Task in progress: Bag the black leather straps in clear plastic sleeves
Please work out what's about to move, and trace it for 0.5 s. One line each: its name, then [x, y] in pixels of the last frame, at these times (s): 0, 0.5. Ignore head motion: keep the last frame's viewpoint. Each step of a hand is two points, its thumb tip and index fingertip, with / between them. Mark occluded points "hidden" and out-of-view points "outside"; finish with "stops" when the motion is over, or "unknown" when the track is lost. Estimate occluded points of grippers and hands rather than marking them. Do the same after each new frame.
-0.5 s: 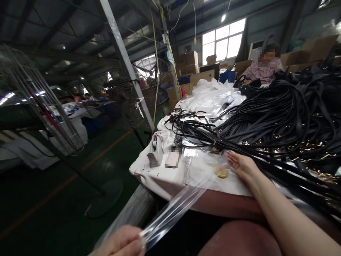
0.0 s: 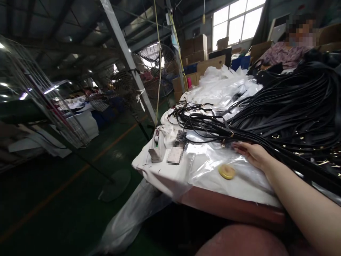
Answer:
right hand: [237, 144]/[237, 142] [231, 152]/[232, 154]

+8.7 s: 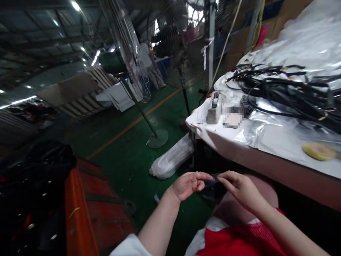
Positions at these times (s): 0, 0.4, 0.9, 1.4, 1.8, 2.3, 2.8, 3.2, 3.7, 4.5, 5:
clear plastic sleeve: [212, 185] [256, 195] [329, 215] [314, 186] [302, 180] [292, 176] [295, 179] outside outside [313, 183] [288, 172]
left hand: [199, 173]/[210, 175] [275, 190]/[260, 191] outside/[325, 215] [328, 200]/[312, 201] [322, 188]/[300, 189] [300, 185]/[290, 188] [301, 192]/[296, 194] outside outside/[337, 197] [318, 195]/[313, 194] [286, 182]/[275, 180]
right hand: [219, 183]/[216, 181] [269, 182]/[264, 187] outside/[331, 201] [324, 181]/[327, 195] [296, 172]/[312, 181] [287, 173]/[303, 179] outside outside outside [326, 171]/[317, 175] unknown

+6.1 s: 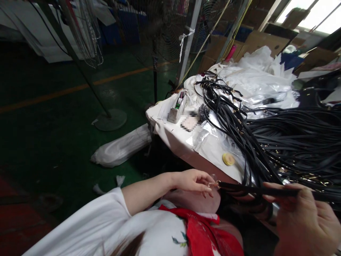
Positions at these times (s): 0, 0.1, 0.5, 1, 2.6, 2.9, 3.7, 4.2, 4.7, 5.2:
clear plastic sleeve: [213, 185] [214, 186] [210, 182] [209, 180] [213, 174] [208, 176] [225, 160] [217, 161] [223, 163] [266, 162]
black leather strap with gold clasps: [266, 191] [267, 190] [236, 176] [247, 187] [241, 167] [232, 173] [242, 153] [228, 158] [254, 159] [297, 153]
left hand: [214, 191]/[217, 189] [214, 184]/[216, 191] [213, 175]/[211, 186] [212, 173]/[211, 179] [216, 168]/[210, 176] [211, 167]/[203, 178] [227, 147]/[226, 157] [220, 150]/[218, 160] [231, 152]/[229, 165] [273, 151]/[264, 163]
right hand: [297, 187]/[284, 190] [297, 186]/[284, 188] [236, 176]/[228, 172] [255, 171]/[227, 162] [242, 162]/[220, 155] [267, 163]/[249, 154] [240, 147]/[225, 142] [266, 148]/[264, 160] [284, 149]/[275, 145] [301, 147]/[294, 139]

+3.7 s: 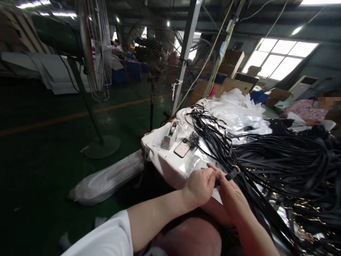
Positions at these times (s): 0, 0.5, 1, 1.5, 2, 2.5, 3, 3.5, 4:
clear plastic sleeve: [214, 186] [207, 188] [212, 190] [243, 186] [249, 187] [278, 171] [271, 168] [269, 183] [280, 186]
black leather strap with gold clasps: [227, 178] [217, 184] [236, 183] [263, 176] [267, 177] [291, 160] [297, 167] [299, 186] [313, 179]
left hand: [214, 173]/[215, 183] [208, 176]/[208, 187] [216, 177]/[217, 191] [244, 175]/[244, 187] [252, 174]/[250, 191] [283, 157]/[273, 179] [277, 158]/[269, 175] [277, 173]/[274, 187] [301, 167]/[298, 181]
right hand: [224, 173]/[213, 168] [246, 172]/[248, 185] [255, 173]/[251, 169] [263, 171]/[261, 163] [286, 165]/[259, 157] [326, 138]/[285, 136] [324, 145]/[287, 145] outside/[335, 143] outside

